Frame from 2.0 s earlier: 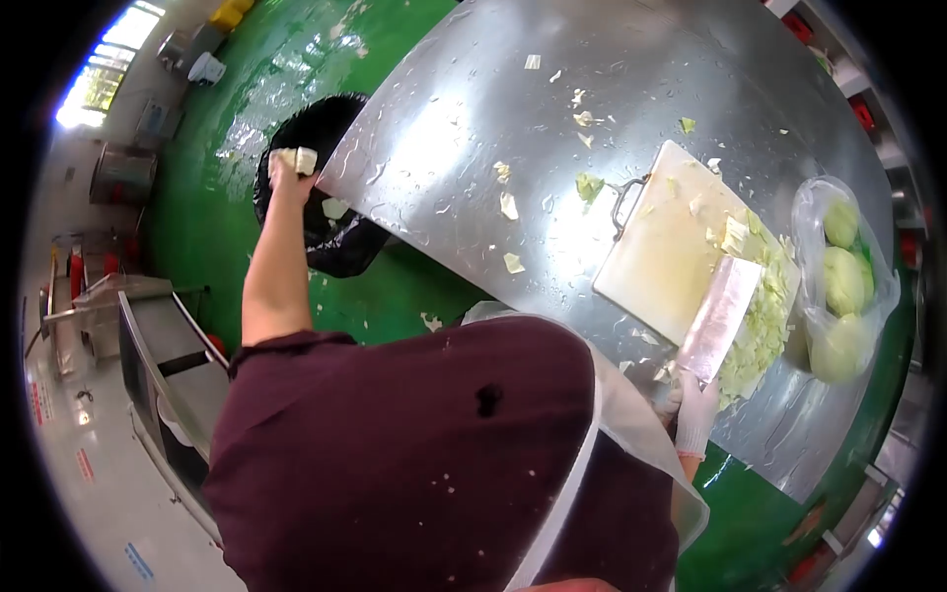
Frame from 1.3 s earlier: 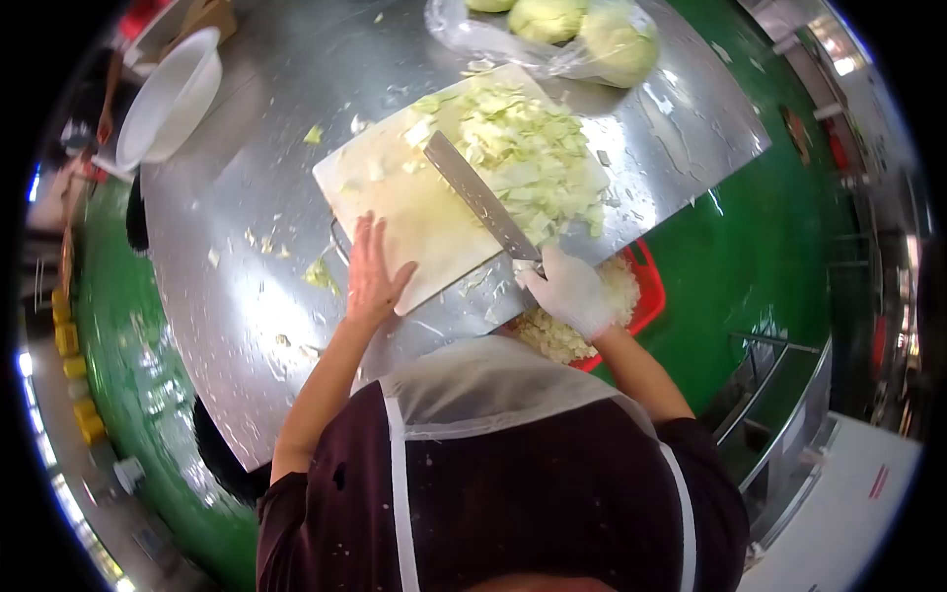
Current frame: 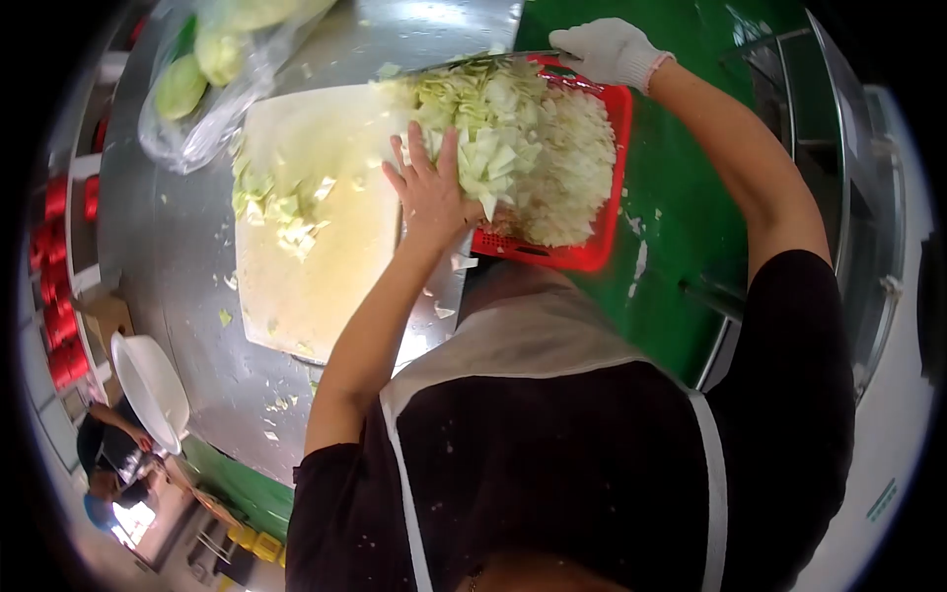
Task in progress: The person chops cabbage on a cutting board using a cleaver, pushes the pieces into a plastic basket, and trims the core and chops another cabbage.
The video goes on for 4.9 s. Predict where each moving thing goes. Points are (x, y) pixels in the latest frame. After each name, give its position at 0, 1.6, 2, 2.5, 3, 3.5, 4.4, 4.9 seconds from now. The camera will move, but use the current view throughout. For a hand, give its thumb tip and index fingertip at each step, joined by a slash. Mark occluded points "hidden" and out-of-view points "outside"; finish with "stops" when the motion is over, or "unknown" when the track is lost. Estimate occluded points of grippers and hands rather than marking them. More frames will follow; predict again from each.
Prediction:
steel cleaver: (481, 61) (604, 228) (602, 237) (599, 248) (598, 246) (633, 236) (621, 226) (690, 210)
pile of chopped cabbage: (481, 126) (570, 155) (559, 162) (546, 200) (538, 202) (558, 167) (557, 167) (546, 182)
left hand: (477, 202)/(448, 127) (571, 147)/(583, 126) (539, 161)/(536, 132) (505, 191)/(510, 174) (498, 245)/(489, 238) (584, 213)/(586, 200) (564, 161)/(559, 151) (628, 204)/(625, 190)
right hand: (562, 58)/(569, 47) (596, 264)/(602, 265) (592, 268)/(596, 271) (588, 272)/(591, 275) (589, 273)/(593, 279) (611, 257)/(616, 260) (613, 258)/(616, 266) (681, 263)/(686, 263)

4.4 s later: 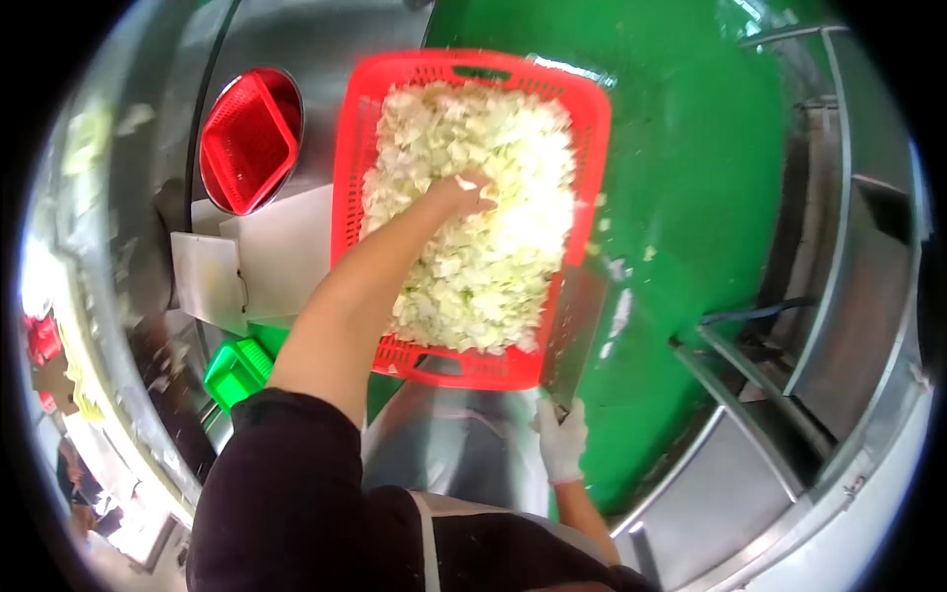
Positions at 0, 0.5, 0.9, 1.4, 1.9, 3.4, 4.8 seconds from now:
steel cleaver: (574, 337) (693, 435) outside (94, 507) (101, 487) outside hidden
pile of chopped cabbage: (476, 219) (378, 384) stops
left hand: (491, 205)/(488, 183) (503, 503)/(507, 463) (97, 420)/(90, 429) (61, 379)/(47, 350) (50, 288)/(58, 282) (246, 523)/(115, 431) (97, 429)/(81, 415)
right hand: (545, 404)/(554, 406) (632, 519)/(650, 497) outside outside outside outside outside

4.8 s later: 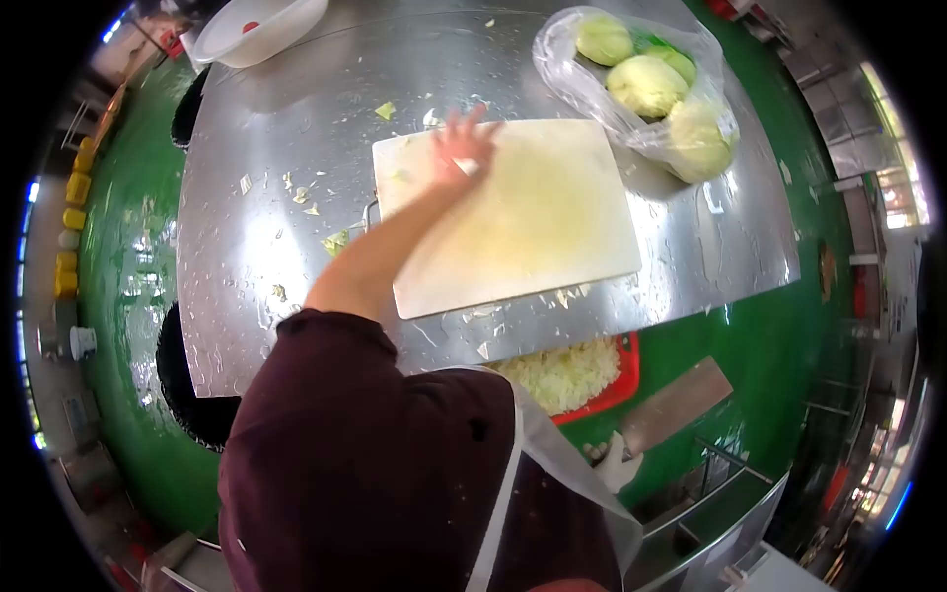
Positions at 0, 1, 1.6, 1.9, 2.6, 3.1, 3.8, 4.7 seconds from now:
steel cleaver: (676, 406) (622, 300) (613, 328) (614, 333) (612, 353) (610, 364) (645, 423) (640, 497)
green cabbage leaf scraps: (336, 243) (336, 243) (336, 243) (368, 302) (364, 324) (360, 331) hidden hidden
left hand: (495, 158)/(505, 136) (261, 176)/(238, 172) (349, 244)/(359, 215) (349, 306)/(348, 268) (346, 322)/(337, 286) (387, 317)/(365, 257) (429, 351)/(428, 330) (623, 307)/(639, 289)
right hand: (614, 437)/(623, 438) (580, 368)/(593, 364) (570, 389)/(581, 387) (568, 397)/(583, 388) (566, 412)/(581, 406) (569, 419)/(581, 410) (595, 459)/(601, 457) (588, 511)/(590, 515)

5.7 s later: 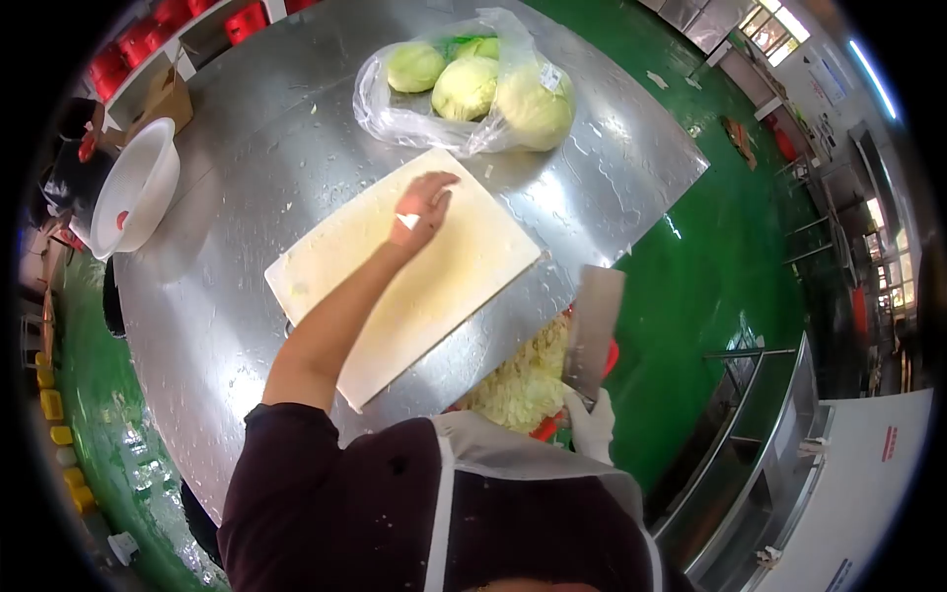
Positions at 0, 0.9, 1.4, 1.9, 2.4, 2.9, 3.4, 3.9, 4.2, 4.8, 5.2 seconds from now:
steel cleaver: (593, 332) (478, 269) (505, 263) (468, 270) (468, 255) (451, 286) (452, 264) (421, 238) (402, 224) (415, 285) (402, 263)
green cabbage with stem: (466, 89) (464, 64) (364, 149) (389, 278) (413, 263) (409, 277) (409, 266) (403, 265) (400, 263) (380, 252) (355, 295)
cabbage half with layered yellow face: hidden hidden hidden hidden hidden hidden hidden hidden hidden (422, 222) (447, 224)
left hand: (448, 197)/(456, 182) (467, 78)/(448, 54) (333, 147)/(337, 121) (369, 261)/(383, 216) (419, 241)/(403, 231) (408, 245)/(402, 237) (403, 236)/(397, 230) (393, 226)/(390, 220) (403, 231)/(399, 225) (389, 220)/(387, 219) (342, 283)/(307, 279)
right hand: (572, 397)/(582, 390) (523, 320)/(532, 278) (527, 322)/(538, 289) (490, 340)/(492, 331) (500, 328)/(511, 311) (469, 348)/(471, 325) (498, 340)/(512, 325) (478, 312)/(498, 302) (451, 280)/(464, 277) (446, 298)/(455, 293) (445, 300)/(451, 301)

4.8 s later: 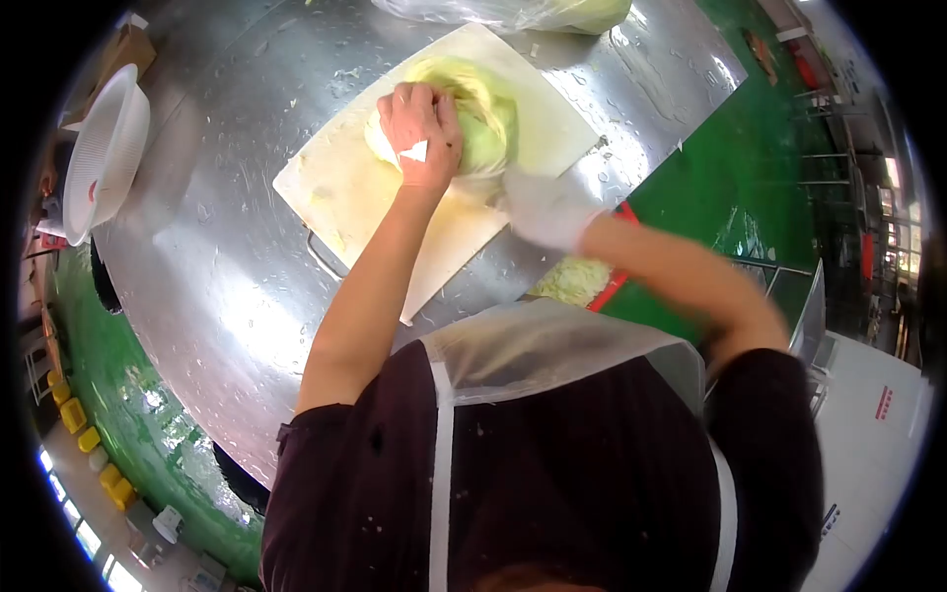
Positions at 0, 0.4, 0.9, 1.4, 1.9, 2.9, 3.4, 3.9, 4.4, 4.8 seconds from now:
steel cleaver: (476, 175) (459, 149) (470, 139) (463, 141) (400, 119) (395, 234) (524, 121) (507, 161) (402, 166) (425, 109)
green cabbage with stem: (436, 136) (403, 192) (392, 157) (397, 199) (393, 199) (398, 202) (416, 193) (400, 201) (397, 209) (415, 182)
cabbage half with layered yellow face: (476, 101) (508, 102) stops
left hand: (445, 98)/(443, 96) (385, 179)/(337, 181) (367, 195)/(356, 168) (402, 250)/(392, 223) (388, 248)/(381, 228) (387, 281)/(380, 265) (375, 262)/(415, 170) (396, 246)/(385, 158) (413, 260)/(359, 197) (443, 231)/(383, 174)
right hand: (518, 189)/(524, 183) (516, 191)/(519, 192) (522, 195)/(531, 180) (516, 216)/(532, 205) (477, 198)/(500, 183) (465, 255)/(478, 241) (555, 228)/(569, 208) (550, 253)/(563, 232) (473, 217)/(494, 204) (492, 178)/(515, 167)

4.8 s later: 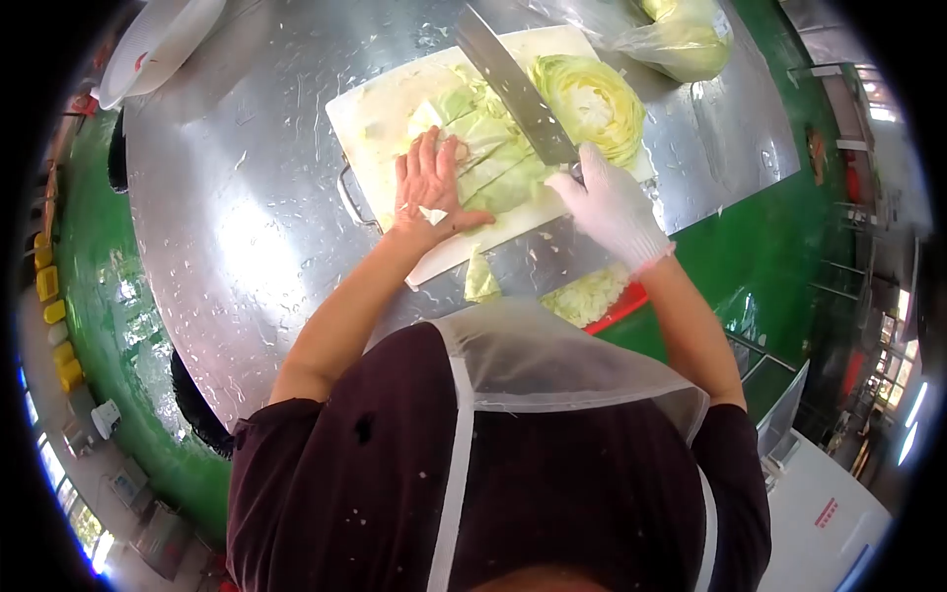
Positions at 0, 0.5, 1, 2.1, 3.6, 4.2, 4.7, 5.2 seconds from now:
steel cleaver: (515, 89) (505, 110) (488, 137) (521, 143) (517, 132) (469, 124) (462, 141) (464, 143)
green cabbage with stem: (473, 155) (467, 168) (464, 172) (464, 174) (460, 155) (458, 163) (448, 170) (444, 179)
left hand: (483, 213)/(445, 136) (455, 178)/(425, 144) (431, 162)/(420, 143) (480, 189)/(435, 132) (473, 193)/(427, 133) (450, 168)/(434, 136) (429, 162)/(420, 147) (423, 174)/(413, 161)
right hand: (556, 178)/(579, 176) (547, 200)/(570, 197) (548, 224)/(570, 215) (566, 215)/(576, 215) (552, 232)/(577, 224) (530, 189)/(547, 182) (532, 203)/(550, 195) (533, 215)/(554, 204)

